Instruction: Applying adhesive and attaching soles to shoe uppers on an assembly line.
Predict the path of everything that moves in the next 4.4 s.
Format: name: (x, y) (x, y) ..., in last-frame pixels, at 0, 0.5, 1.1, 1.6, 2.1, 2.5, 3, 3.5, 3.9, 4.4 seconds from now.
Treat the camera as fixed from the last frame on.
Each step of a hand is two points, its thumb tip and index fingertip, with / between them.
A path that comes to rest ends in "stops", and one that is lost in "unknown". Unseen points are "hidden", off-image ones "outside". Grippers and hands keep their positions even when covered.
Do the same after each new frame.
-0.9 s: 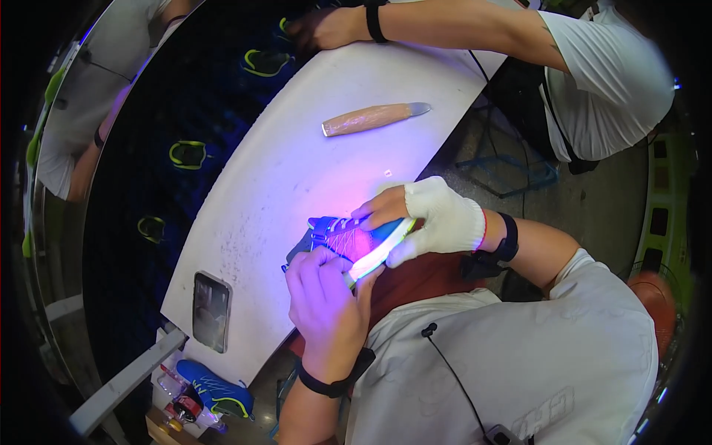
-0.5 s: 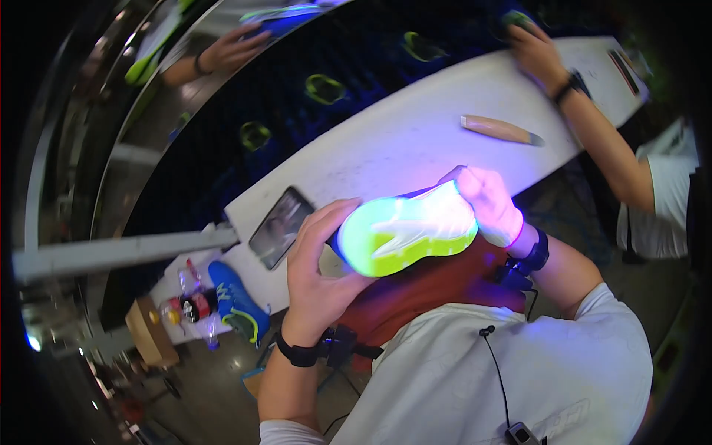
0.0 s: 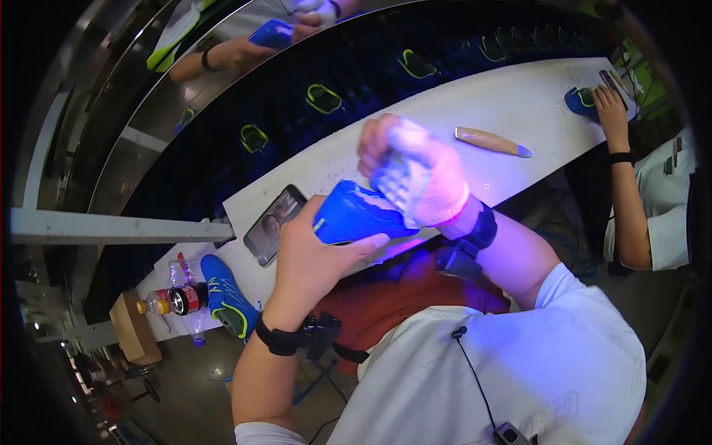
blue sneaker with white and lime sole: (362, 215) (397, 191) (379, 247) hidden hidden hidden hidden hidden hidden hidden
blue laced shoe upper: (256, 142) (256, 142) (256, 142) (236, 152) (241, 147) (376, 195) (378, 173) (397, 221) (389, 242) (385, 246)
white and lime shoe sole: (174, 36) (174, 36) (174, 36) (174, 36) (174, 36) (132, 83) (476, 185) (429, 257) (413, 277) (406, 289)
left hand: (383, 240)/(353, 206) (414, 215)/(369, 184) (404, 301)/(364, 230) (245, 146)/(220, 140) (248, 135)/(245, 133) (364, 206)/(365, 201) (407, 171)/(385, 163) (400, 258)/(391, 250) (400, 301)/(366, 284) (387, 312)/(356, 280)
right hand: (394, 139)/(380, 154) (396, 137)/(382, 151) (404, 260)/(387, 205) unknown

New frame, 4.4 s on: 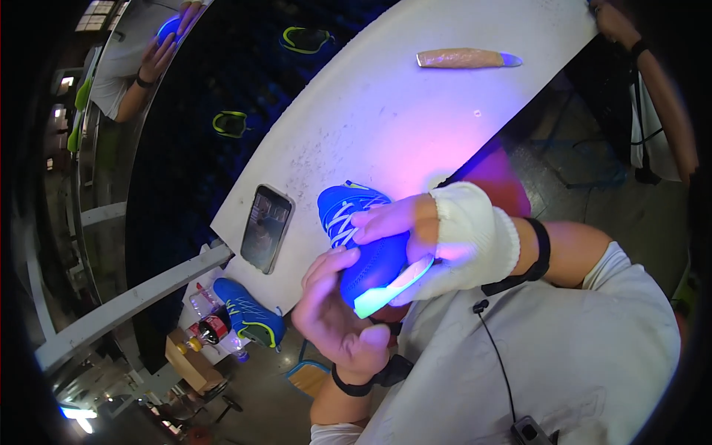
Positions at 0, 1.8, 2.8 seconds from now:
blue laced shoe upper: (362, 236) (411, 199) (408, 144)
white and lime shoe sole: (392, 288) (445, 247) (429, 172)
left hand: (370, 327)/(336, 288) (437, 244)/(401, 236) (397, 219)/(356, 166)
right hand: (404, 294)/(417, 260) (433, 300)/(400, 233) (469, 119)/(457, 118)

